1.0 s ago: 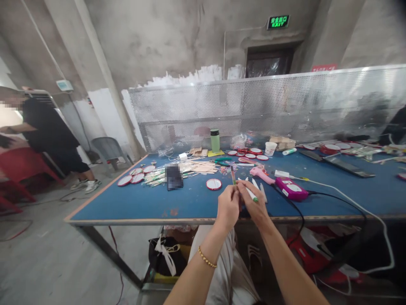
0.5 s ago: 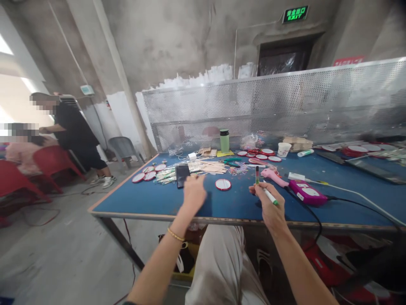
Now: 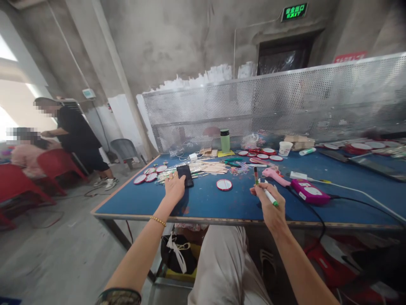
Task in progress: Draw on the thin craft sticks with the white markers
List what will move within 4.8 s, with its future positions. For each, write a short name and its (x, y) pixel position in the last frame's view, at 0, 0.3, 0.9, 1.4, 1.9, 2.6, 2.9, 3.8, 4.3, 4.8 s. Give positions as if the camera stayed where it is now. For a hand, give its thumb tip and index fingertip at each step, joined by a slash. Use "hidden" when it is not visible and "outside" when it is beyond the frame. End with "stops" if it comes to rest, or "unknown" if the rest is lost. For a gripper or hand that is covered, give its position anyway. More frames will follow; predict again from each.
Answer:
white marker with green end: (270, 197) (270, 197) (273, 197) (268, 196) (275, 192) (279, 198) (275, 199) (272, 200) stops
thin craft stick with colored markings: (256, 177) (256, 178) (259, 177) (256, 177) (243, 180) (247, 182) stops
left hand: (179, 182)/(184, 178) (177, 182)/(183, 176) (210, 191)/(221, 184) (253, 194)/(257, 193) (252, 190)/(252, 196) (258, 197)/(257, 197) (259, 196)/(257, 199) stops
right hand: (255, 186)/(254, 187) (255, 186)/(255, 187) (257, 186)/(256, 186) (253, 184)/(253, 185) (264, 182)/(261, 176) (262, 187)/(260, 187) (261, 189)/(257, 192) stops

